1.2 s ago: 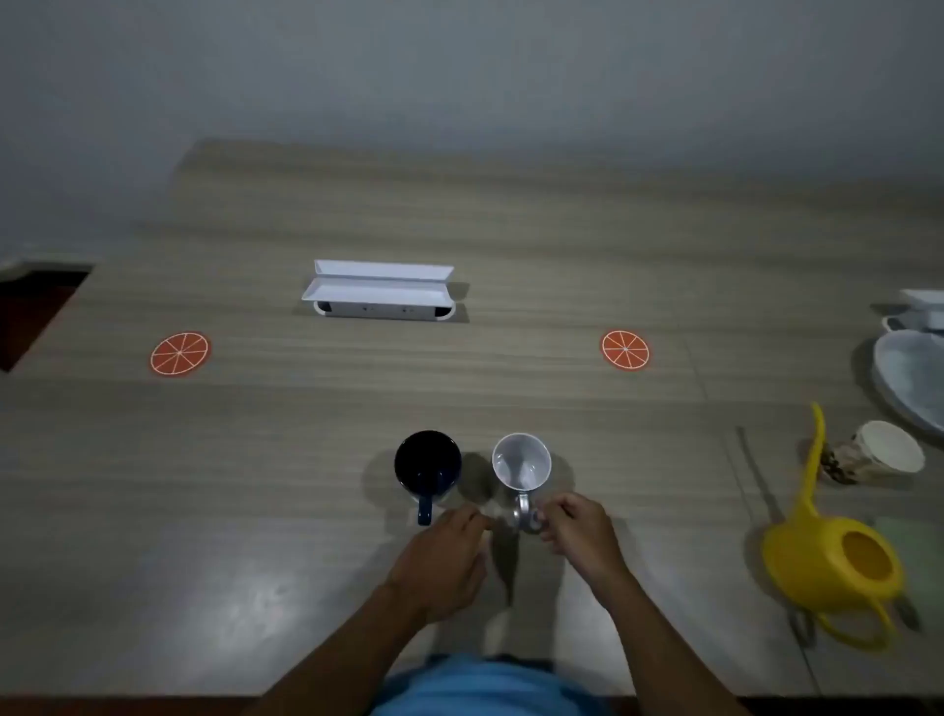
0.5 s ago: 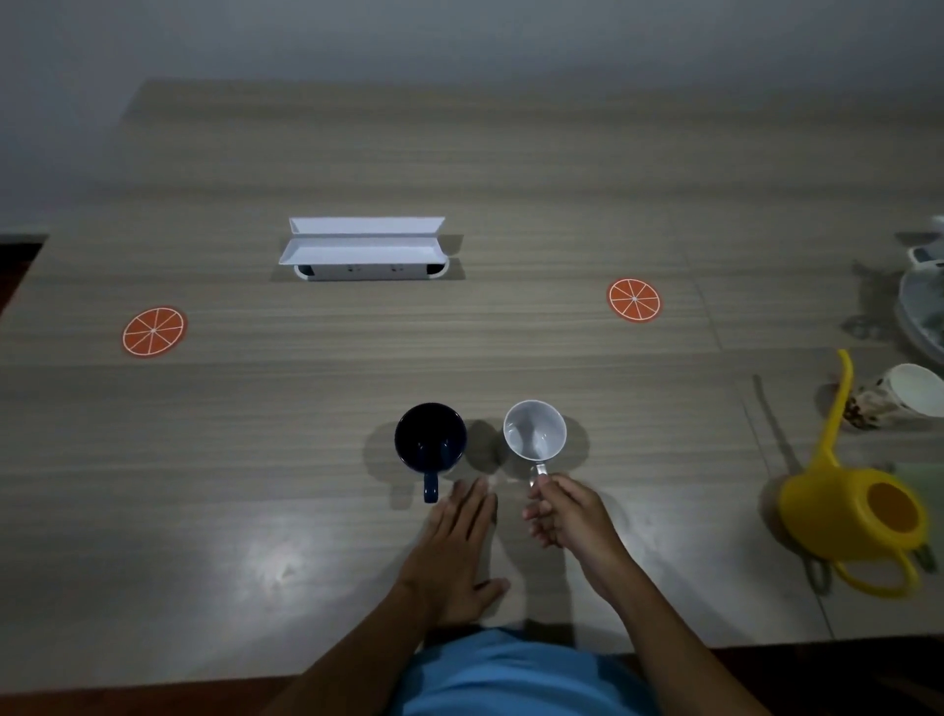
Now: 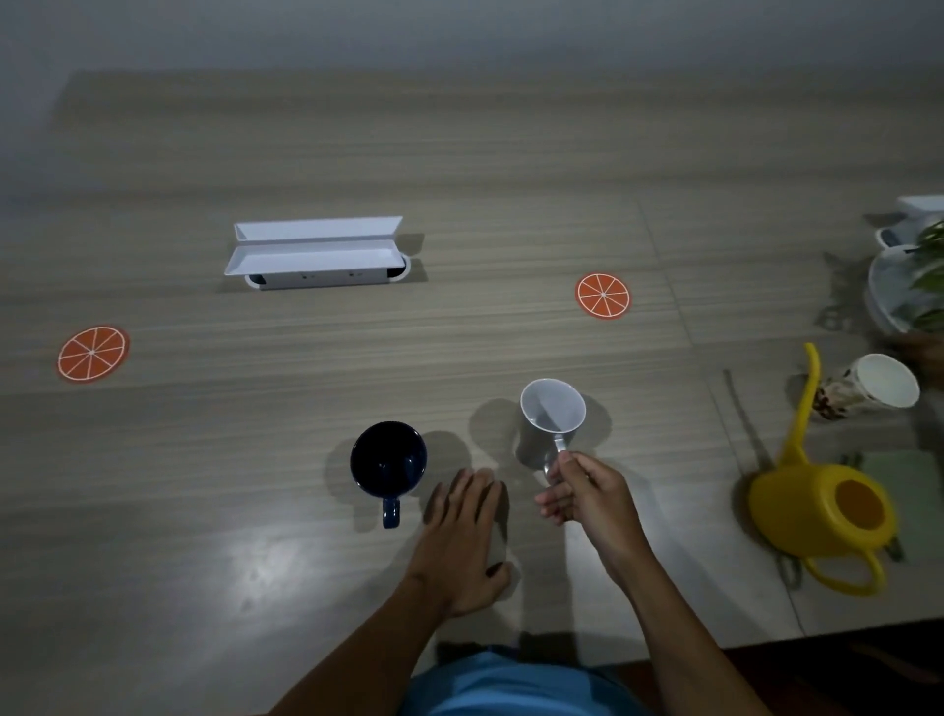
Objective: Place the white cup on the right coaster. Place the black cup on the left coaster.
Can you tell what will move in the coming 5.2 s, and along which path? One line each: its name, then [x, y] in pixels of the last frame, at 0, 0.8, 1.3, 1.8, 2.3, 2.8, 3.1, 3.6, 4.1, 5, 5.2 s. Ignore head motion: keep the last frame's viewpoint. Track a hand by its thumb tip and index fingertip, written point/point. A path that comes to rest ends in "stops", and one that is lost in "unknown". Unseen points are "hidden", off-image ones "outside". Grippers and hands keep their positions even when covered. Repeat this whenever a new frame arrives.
white cup: [550, 416] [623, 283] [624, 268] stops
black cup: [389, 461] [389, 461] [389, 461] [389, 461] [389, 461] [389, 461] [389, 461] [389, 461] [395, 459] [375, 453] [318, 462]
left hand: [511, 565]/[495, 480] [549, 407]/[505, 332] [542, 428]/[503, 334] [542, 426]/[504, 333] [542, 425]/[503, 332] [538, 430]/[505, 358] [505, 514]/[498, 449] [383, 552]/[370, 534] [397, 515]/[416, 512] [353, 507]/[369, 514] [277, 510]/[307, 503]
right hand: [563, 455]/[550, 481] [626, 309]/[611, 323] [629, 293]/[612, 303] [628, 291]/[612, 300] [629, 294]/[613, 299] [581, 403]/[581, 388] [556, 489]/[572, 445] [456, 568]/[473, 504] [448, 578]/[465, 509] [427, 565]/[464, 510] [387, 560]/[415, 501]

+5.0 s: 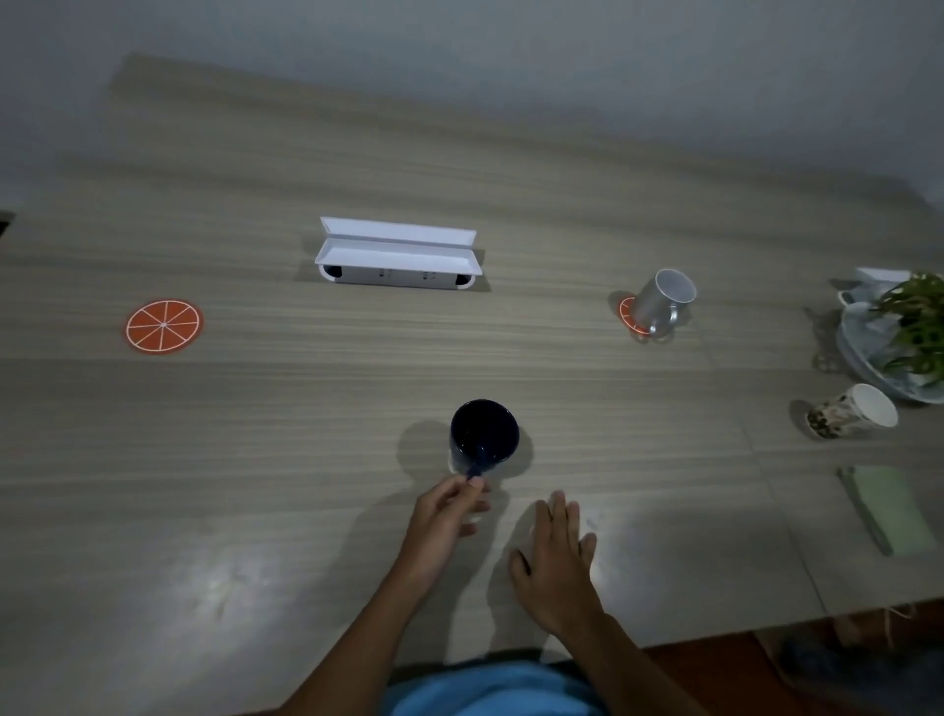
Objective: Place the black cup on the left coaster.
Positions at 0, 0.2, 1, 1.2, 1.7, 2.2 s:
black cup: [484, 435] [439, 439] [168, 347] [149, 316] [146, 293] [144, 294]
left hand: [480, 479]/[490, 489] [428, 474]/[439, 473] [126, 361]/[153, 377] [104, 327]/[128, 330] [104, 301]/[126, 299] [107, 305]/[145, 314]
right hand: [516, 547]/[544, 499] [483, 540]/[503, 487] [294, 531]/[332, 452] stops

